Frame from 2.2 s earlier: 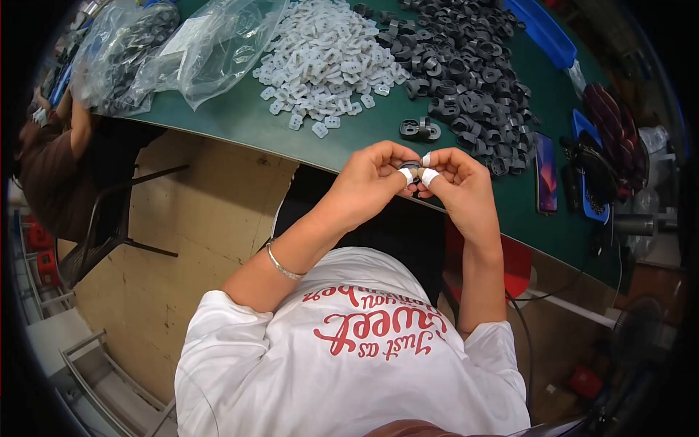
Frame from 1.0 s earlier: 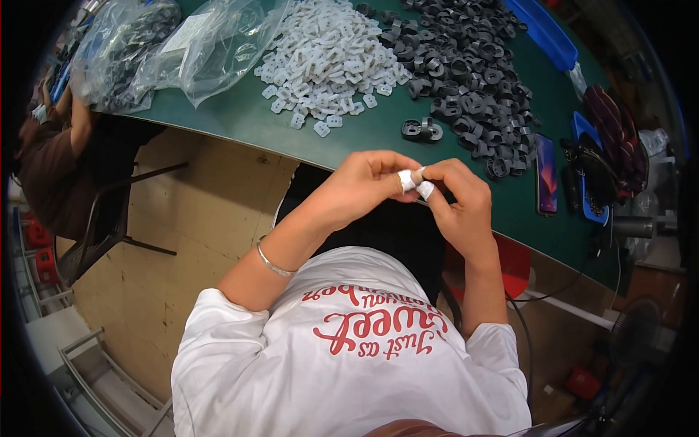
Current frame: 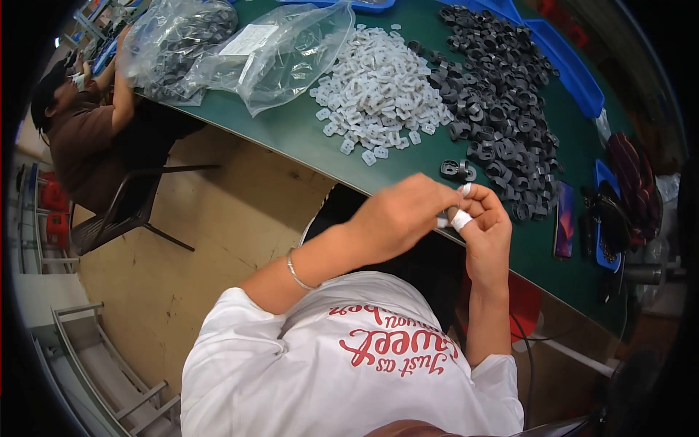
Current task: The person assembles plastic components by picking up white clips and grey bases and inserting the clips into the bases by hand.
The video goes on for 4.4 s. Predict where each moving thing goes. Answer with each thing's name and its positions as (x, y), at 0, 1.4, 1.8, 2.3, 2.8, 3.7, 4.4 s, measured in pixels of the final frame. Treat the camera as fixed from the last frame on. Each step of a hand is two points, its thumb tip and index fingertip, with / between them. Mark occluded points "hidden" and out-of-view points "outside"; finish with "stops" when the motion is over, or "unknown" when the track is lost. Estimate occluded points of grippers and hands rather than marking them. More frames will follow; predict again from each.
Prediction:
dark grey plastic base: (449, 169) (403, 169) (423, 167) (429, 164) (446, 169) (447, 179) (445, 172)
white plastic clip: hidden hidden (439, 127) (460, 163) (461, 172) (445, 181) (447, 175)
left hand: (434, 216)/(459, 197) (410, 177)/(410, 159) (427, 172)/(433, 153) (437, 176)/(440, 161) (447, 173)/(450, 157) (444, 188)/(451, 168) (441, 181)/(444, 160)
right hand: (453, 211)/(460, 188) (424, 140)/(429, 134) (447, 137)/(450, 131) (465, 165)/(463, 158) (474, 175)/(472, 165) (460, 181)/(462, 175) (454, 188)/(460, 180)

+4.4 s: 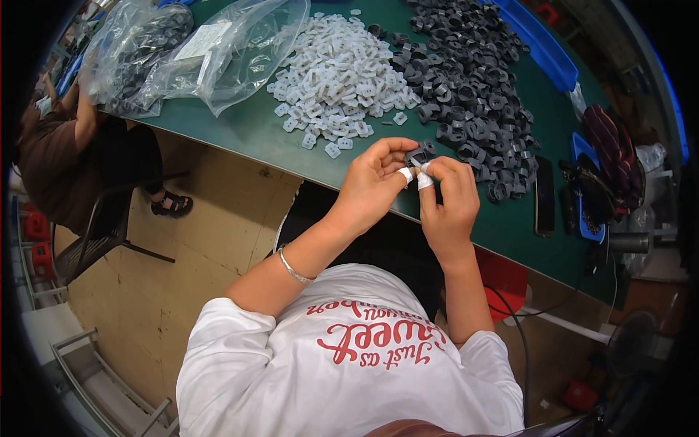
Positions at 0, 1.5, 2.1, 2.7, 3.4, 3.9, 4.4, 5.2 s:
dark grey plastic base: (416, 160) (382, 180) (393, 183) (395, 186) (399, 195) (397, 193) (407, 176) (411, 172)
white plastic clip: (418, 163) (395, 160) (406, 164) (408, 162) (413, 167) (413, 173) (426, 174) (412, 174)
left hand: (413, 169)/(415, 147) (385, 159)/(395, 157) (395, 164)/(402, 161) (397, 166)/(400, 161) (405, 176)/(405, 171) (399, 172)/(406, 173) (405, 175)/(415, 161) (405, 181)/(412, 160)
right hand: (427, 176)/(432, 167) (419, 156)/(417, 152) (419, 172)/(416, 164) (421, 173)/(421, 169) (420, 175)/(420, 170) (431, 184)/(427, 171) (435, 182)/(438, 174) (416, 180)/(420, 180)

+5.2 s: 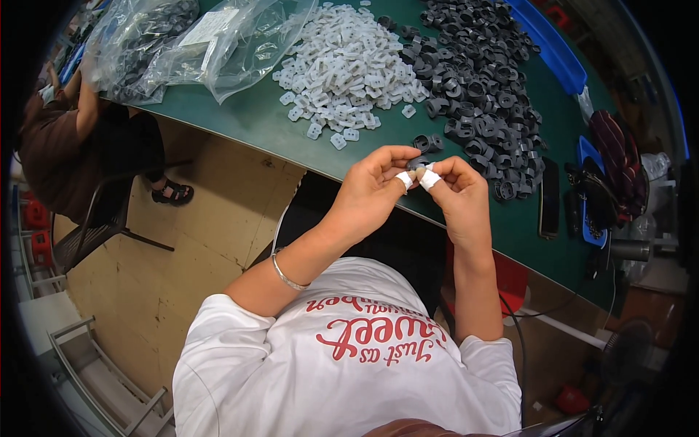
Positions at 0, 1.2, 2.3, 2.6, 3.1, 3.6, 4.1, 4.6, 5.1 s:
dark grey plastic base: (417, 166) (405, 173) (419, 186) hidden hidden hidden hidden hidden hidden
dark grey plastic base: (421, 143) (421, 143) (421, 143) (421, 143) (421, 143) (421, 154) (398, 145) (409, 141) (417, 147)
white plastic clip: (408, 110) (408, 110) (408, 110) (408, 110) (408, 110) (408, 110) (416, 106) (437, 138) (428, 144)
left hand: (411, 176)/(418, 154) (405, 173)/(407, 157) (403, 194)/(421, 151) (288, 43)/(294, 19) (409, 130)/(424, 112) (406, 165)/(415, 146) (403, 158)/(403, 142) (409, 139)/(415, 127) (413, 140)/(419, 127)
right hand: (423, 175)/(427, 175) (425, 178)/(419, 171) (426, 182)/(430, 161) (458, 167)/(462, 148) (451, 162)/(452, 156) (434, 117)/(431, 107) (423, 116)/(428, 114) (445, 148)/(447, 138) (438, 151)/(438, 141)

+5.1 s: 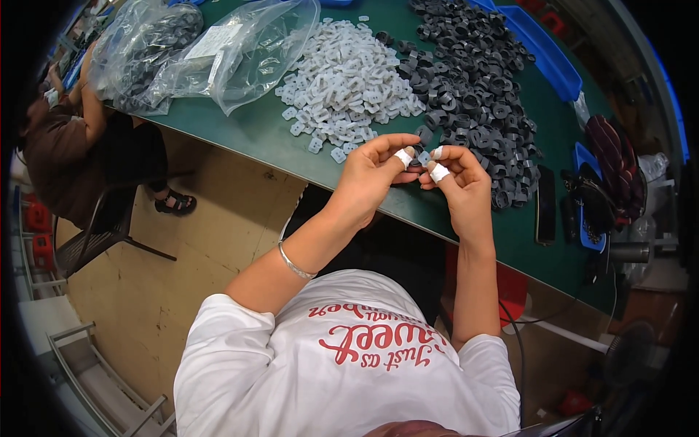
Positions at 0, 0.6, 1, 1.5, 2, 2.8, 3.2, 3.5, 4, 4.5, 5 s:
dark grey plastic base: (414, 161) (419, 160) (420, 163) (414, 166) (407, 165) (412, 169) (410, 169) (409, 169) (407, 169) (407, 182) hidden
white plastic clip: (424, 157) (423, 159) (420, 163) hidden hidden (412, 169) hidden hidden hidden hidden hidden
left hand: (410, 154)/(415, 140) (408, 157)/(416, 147) (407, 160)/(416, 151) (408, 162)/(407, 151) (405, 160)/(402, 148) (407, 161)/(412, 154) (427, 169)/(434, 176) (425, 165)/(429, 173) (417, 182)/(416, 161) (403, 193)/(415, 171) (284, 54)/(282, 22)
right hand: (434, 163)/(434, 154) (433, 165)/(438, 158) (431, 166)/(434, 160) (425, 168)/(424, 163) (423, 167)/(420, 165) (426, 171)/(421, 165) (438, 178)/(433, 166) (426, 175)/(424, 164) (429, 172)/(429, 149) (422, 182)/(426, 159) (442, 160)/(445, 151)

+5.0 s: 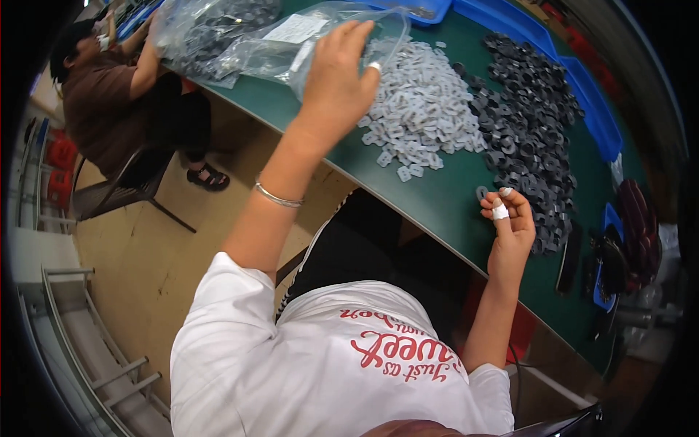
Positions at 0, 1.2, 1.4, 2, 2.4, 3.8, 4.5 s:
dark grey plastic base: (482, 193) (443, 202) (438, 198) (435, 192) (441, 197) (444, 203) (454, 215)
white plastic clip: hidden hidden (459, 151) (475, 188) (463, 201) (452, 208) hidden
left hand: (381, 65)/(387, 34) (436, 202)/(450, 190) (435, 199)/(446, 187) (437, 209)/(448, 182) (440, 212)/(454, 182) (450, 207)/(453, 193) (445, 223)/(466, 192)
right hand: (496, 201)/(499, 192) (447, 162)/(455, 162) (461, 155)/(467, 153) (478, 195)/(483, 184) (471, 207)/(472, 199) (461, 211)/(459, 201) (475, 205)/(473, 195)

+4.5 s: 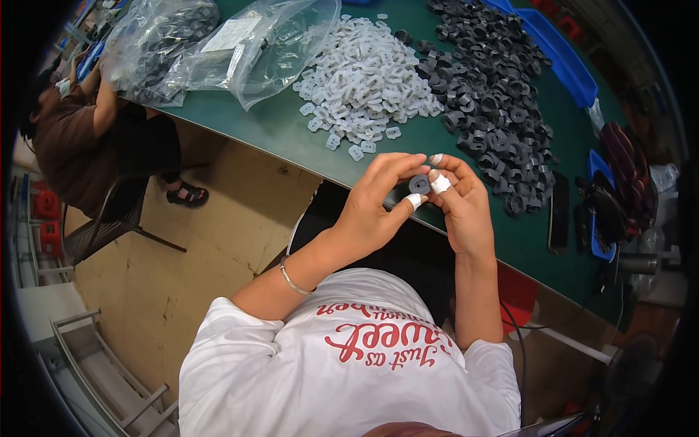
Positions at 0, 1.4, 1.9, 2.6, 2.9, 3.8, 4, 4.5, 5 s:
dark grey plastic base: (419, 186) (292, 36) stops
dark grey plastic base: hidden hidden (433, 151) (396, 187) (400, 183) (411, 185) (410, 186) (405, 187) (402, 192)
white plastic clip: (393, 132) (393, 132) (393, 132) (415, 144) (426, 150) (416, 186) (411, 188) (404, 188) hidden
left hand: (406, 196)/(420, 159) (446, 135)/(457, 116) (433, 163)/(437, 141) (386, 191)/(401, 171) (390, 190)/(401, 168) (411, 199)/(410, 169) (409, 200)/(406, 172) (398, 194)/(397, 181) (402, 192)/(403, 176)
right hand: (435, 171)/(433, 161) (484, 167)/(487, 158) (449, 142)/(447, 131) (410, 137)/(404, 126) (435, 156)/(433, 144) (428, 189)/(431, 179) (422, 188)/(428, 181) (420, 188)/(421, 183) (419, 194)/(419, 188)

